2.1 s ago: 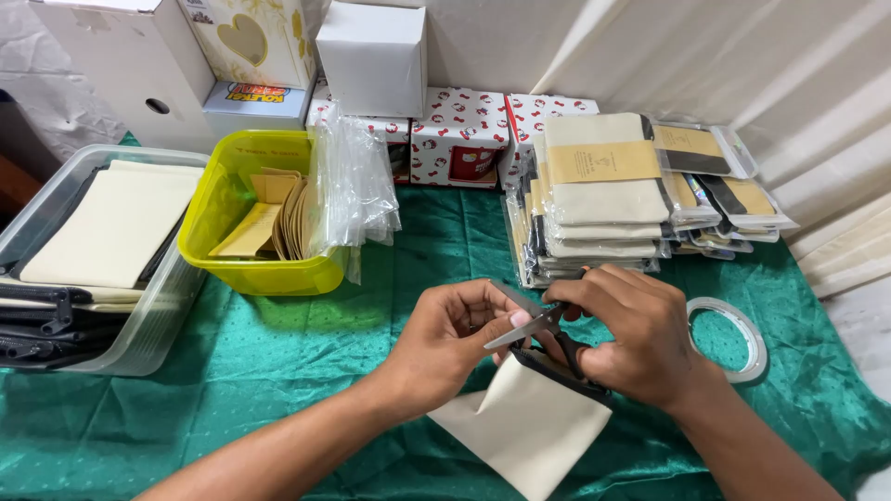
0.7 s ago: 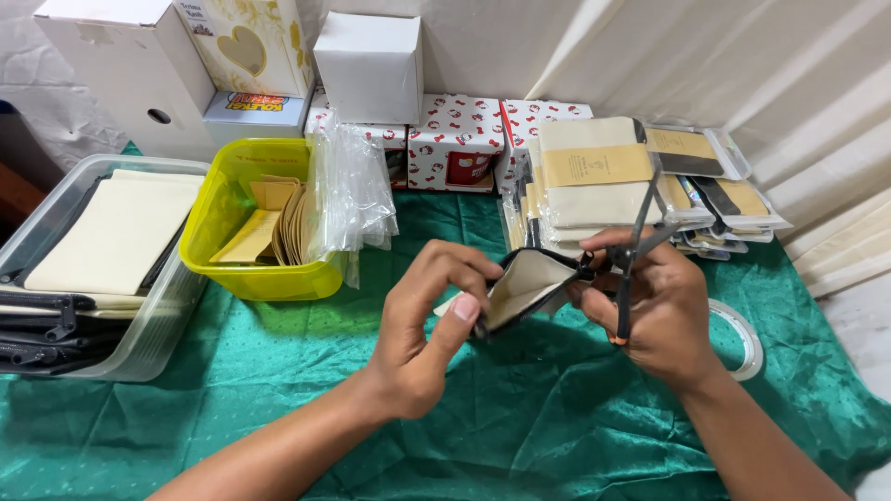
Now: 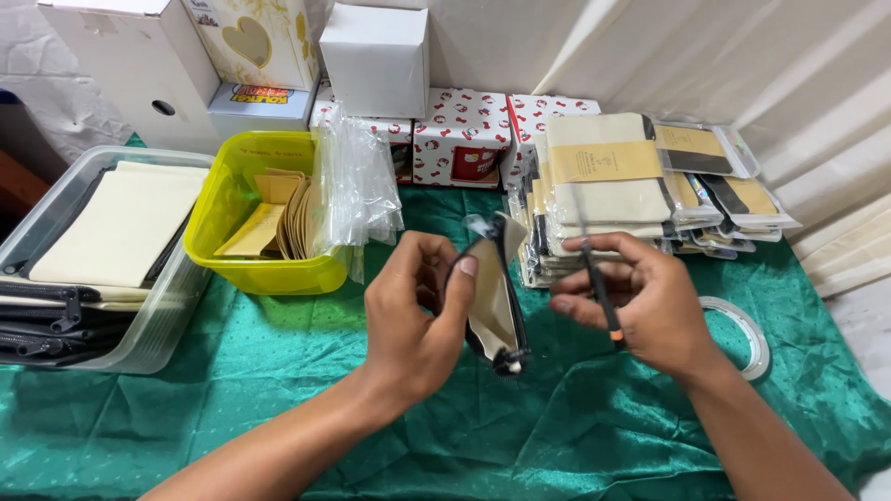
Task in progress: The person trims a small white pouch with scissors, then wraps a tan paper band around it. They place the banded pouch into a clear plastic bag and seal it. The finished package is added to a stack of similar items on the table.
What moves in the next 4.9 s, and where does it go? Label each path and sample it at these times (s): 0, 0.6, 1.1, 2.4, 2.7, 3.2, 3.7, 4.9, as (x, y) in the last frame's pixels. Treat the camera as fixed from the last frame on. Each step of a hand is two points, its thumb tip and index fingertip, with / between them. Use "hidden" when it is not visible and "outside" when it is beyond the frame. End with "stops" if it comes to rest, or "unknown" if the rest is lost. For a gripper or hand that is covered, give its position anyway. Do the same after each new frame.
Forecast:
white zippered pouch: (490, 299) (479, 291) (478, 285) (503, 288) (506, 303) (503, 334) (517, 346) (506, 331)
black and orange scissors: (596, 276) (559, 313) (560, 334) (593, 323) stops
left hand: (469, 260)/(455, 275) (458, 254)/(445, 267) (453, 251)/(440, 267) (480, 274)/(482, 291) (464, 256)/(437, 256) (474, 248)/(473, 285) (497, 270)/(494, 281) (443, 242)/(461, 250)
right hand: (556, 311)/(564, 250) (566, 371)/(543, 275) (588, 383)/(548, 284) (558, 324)/(546, 311) (567, 311)/(553, 297) (537, 363)/(532, 360) (585, 324)/(563, 313) (582, 297)/(573, 293)

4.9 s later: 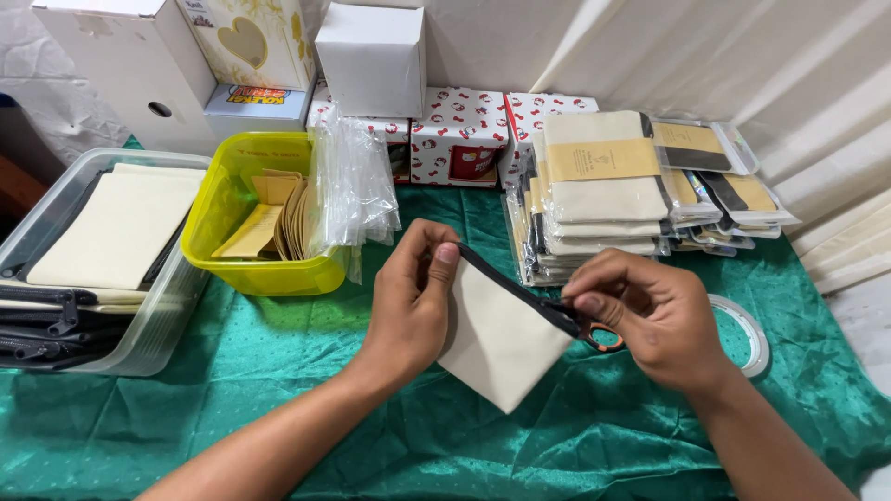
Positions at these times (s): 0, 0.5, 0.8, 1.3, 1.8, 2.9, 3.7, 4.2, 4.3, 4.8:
white zippered pouch: (504, 331) (498, 331) (495, 350) (495, 350) (492, 351) (518, 397) (534, 323) (524, 367) stops
left hand: (441, 242)/(458, 250) (439, 248)/(458, 256) (446, 247)/(461, 258) (454, 253)/(464, 263) (444, 246)/(454, 259) (516, 307)/(511, 308) (526, 316)/(513, 294) (471, 319)/(465, 341) (463, 345)/(462, 371) (297, 205)/(277, 216)
right hand: (580, 296)/(571, 293) (576, 301)/(570, 286) (562, 325)/(544, 305) (553, 330)/(548, 321) (572, 339)/(570, 335) (537, 370)/(523, 342) (556, 286)/(550, 269) (544, 347)/(535, 339) (544, 349)/(528, 335) (543, 352)/(526, 333)

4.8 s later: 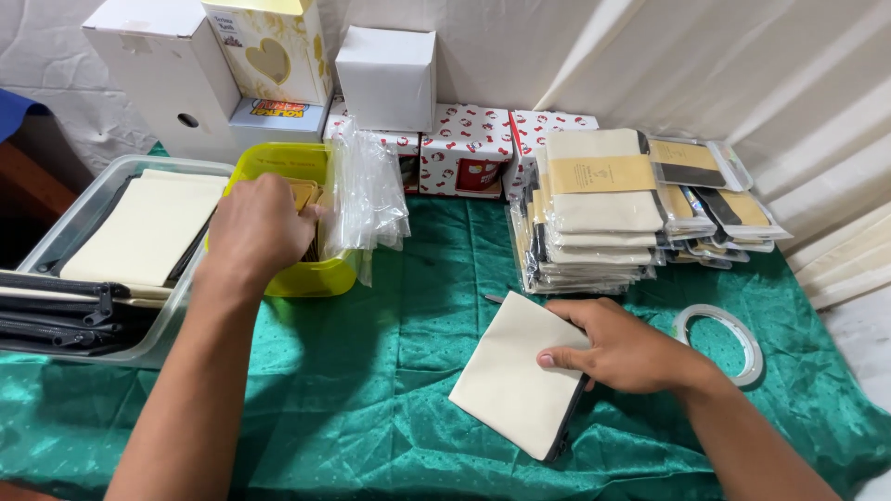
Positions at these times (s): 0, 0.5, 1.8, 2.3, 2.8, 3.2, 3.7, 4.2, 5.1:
white zippered pouch: (522, 376) (523, 378) (566, 270) (552, 278) (556, 282) (566, 284) (564, 265) (554, 272) (561, 272)
tan paper band: hidden hidden (396, 232) (474, 289) (457, 281) (475, 298) (493, 274) (495, 278) (497, 265)
left hand: (310, 214)/(291, 224) (278, 214)/(286, 218) (380, 186)/(367, 186) (473, 251)/(472, 259) (449, 240)/(456, 253) (463, 247)/(464, 243) (502, 285)/(487, 258) (492, 272)/(482, 239) (509, 288)/(471, 251)
right hand: (542, 357)/(526, 339) (543, 359)/(525, 339) (599, 275)/(585, 240) (577, 273)/(571, 254) (581, 281)/(580, 251) (584, 275)/(587, 252) (588, 265)/(592, 250) (568, 281)/(577, 255) (574, 290)/(573, 261)

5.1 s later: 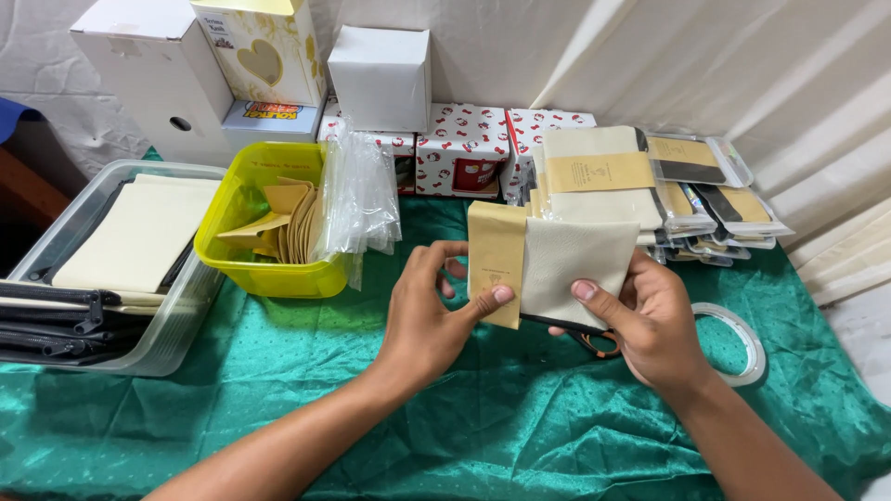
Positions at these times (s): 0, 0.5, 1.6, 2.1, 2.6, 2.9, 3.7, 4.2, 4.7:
white zippered pouch: (560, 271) (529, 279) (534, 289) (523, 305) (518, 307) (513, 315) (503, 292) (513, 290) (529, 280)
tan paper band: (496, 264) (458, 256) (541, 248) (542, 269) (527, 276) (516, 286) (502, 267) (506, 272) (515, 275)
left hand: (507, 288)/(469, 250) (463, 295)/(478, 238) (498, 290)/(500, 247) (516, 306)/(519, 289) (512, 303)/(510, 290) (491, 296)/(493, 292) (500, 284)/(492, 250) (501, 289)/(490, 260) (506, 291)/(499, 268)
right hand: (573, 289)/(572, 260) (551, 299)/(543, 293) (570, 272)/(568, 256) (557, 288)/(556, 271) (564, 294)/(565, 232) (564, 299)/(536, 272) (517, 346)/(522, 340) (528, 334)/(584, 243) (548, 293)/(563, 293)

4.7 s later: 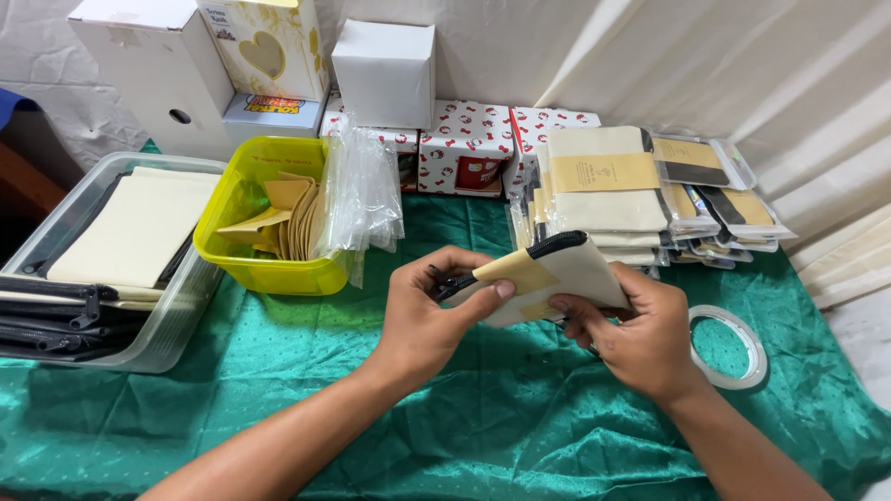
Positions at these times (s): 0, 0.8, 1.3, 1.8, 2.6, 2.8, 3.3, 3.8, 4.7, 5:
white zippered pouch: (533, 281) (540, 298) (537, 304) (533, 306) (555, 277) (546, 314) (536, 279) (551, 299) stops
tan paper band: (519, 276) (538, 280) (537, 284) (533, 289) (557, 259) (549, 307) (526, 279) (550, 301) stops
left hand: (510, 291)/(503, 268) (516, 292)/(461, 231) (502, 272)/(496, 240) (502, 274)/(506, 242) (530, 318)/(477, 214) (477, 331)/(557, 295) (492, 295)/(490, 313) (542, 329)/(537, 305) (542, 349)/(534, 301) (523, 340)/(518, 308)
right hand: (552, 294)/(566, 294) (545, 324)/(542, 284) (540, 330)/(539, 290) (536, 337)/(535, 298) (555, 306)/(560, 262) (560, 326)/(553, 298) (641, 252)/(575, 257) (580, 278)/(577, 247) (585, 264)/(581, 257) (590, 274)/(584, 270)

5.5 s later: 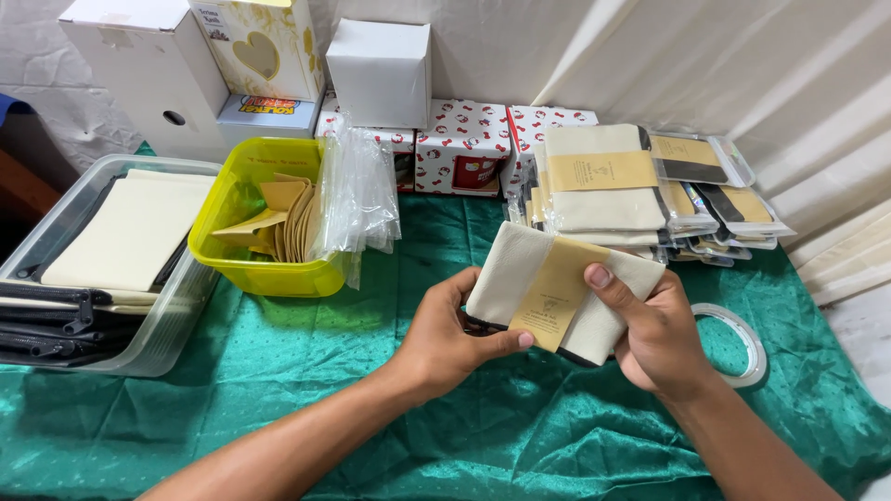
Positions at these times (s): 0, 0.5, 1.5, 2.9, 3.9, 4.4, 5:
white zippered pouch: (561, 294) (578, 276) (578, 287) (541, 353) (546, 368) stops
tan paper band: (557, 294) (573, 278) (578, 287) (539, 356) (545, 369) stops
clear plastic bag: hidden hidden (265, 112) (450, 229) (540, 270) (523, 354) (517, 236)
left hand: (532, 332)/(515, 294) (440, 221)/(431, 186) (210, 113)/(200, 114) (427, 229)/(421, 221) (560, 380)/(552, 309) (514, 363)/(520, 248) (482, 281)/(493, 274)
right hand: (589, 263)/(576, 266) (592, 227)/(599, 258) (611, 255)/(602, 233) (539, 318)/(543, 325) (571, 300)/(567, 280) (570, 355)/(549, 298) (568, 297)/(579, 247)

